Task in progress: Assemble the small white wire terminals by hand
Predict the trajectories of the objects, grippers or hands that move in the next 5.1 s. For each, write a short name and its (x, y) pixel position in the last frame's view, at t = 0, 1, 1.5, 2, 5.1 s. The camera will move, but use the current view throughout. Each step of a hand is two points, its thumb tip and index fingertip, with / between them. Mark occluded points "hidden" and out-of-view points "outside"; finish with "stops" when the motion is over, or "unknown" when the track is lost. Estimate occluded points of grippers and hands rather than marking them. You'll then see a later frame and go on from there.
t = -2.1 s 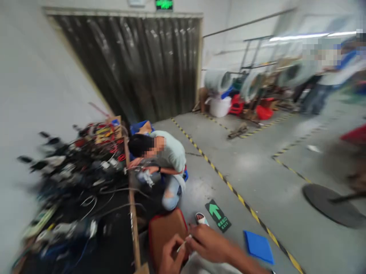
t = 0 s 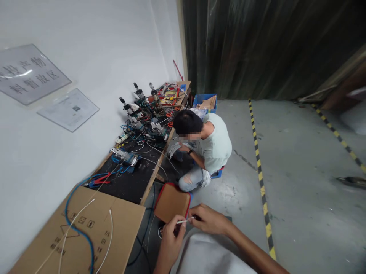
short white wire: (181, 222) (185, 226) (186, 229) (191, 232) hidden
left hand: (184, 222)/(187, 226) (186, 226)/(187, 234) (184, 230)/(186, 239) (187, 233)/(189, 242) unknown
right hand: (191, 221)/(192, 226) (190, 220)/(191, 225) (190, 227)/(188, 228) (192, 232)/(192, 236) (192, 227)/(191, 230)

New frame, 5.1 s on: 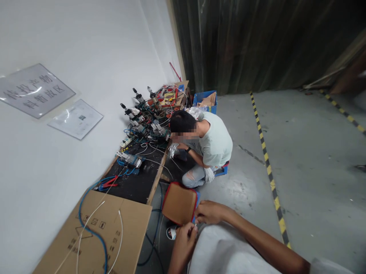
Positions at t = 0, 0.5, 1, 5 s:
right hand: (196, 222)/(196, 224) (197, 222)/(196, 225) (198, 225)/(196, 226) (188, 203)/(199, 201)

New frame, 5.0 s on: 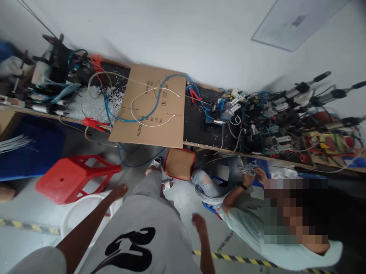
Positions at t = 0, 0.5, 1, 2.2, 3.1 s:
short white wire: hidden hidden (154, 147) (160, 158) (158, 168)
small white wire terminal: hidden hidden (172, 169) (163, 168) (162, 170)

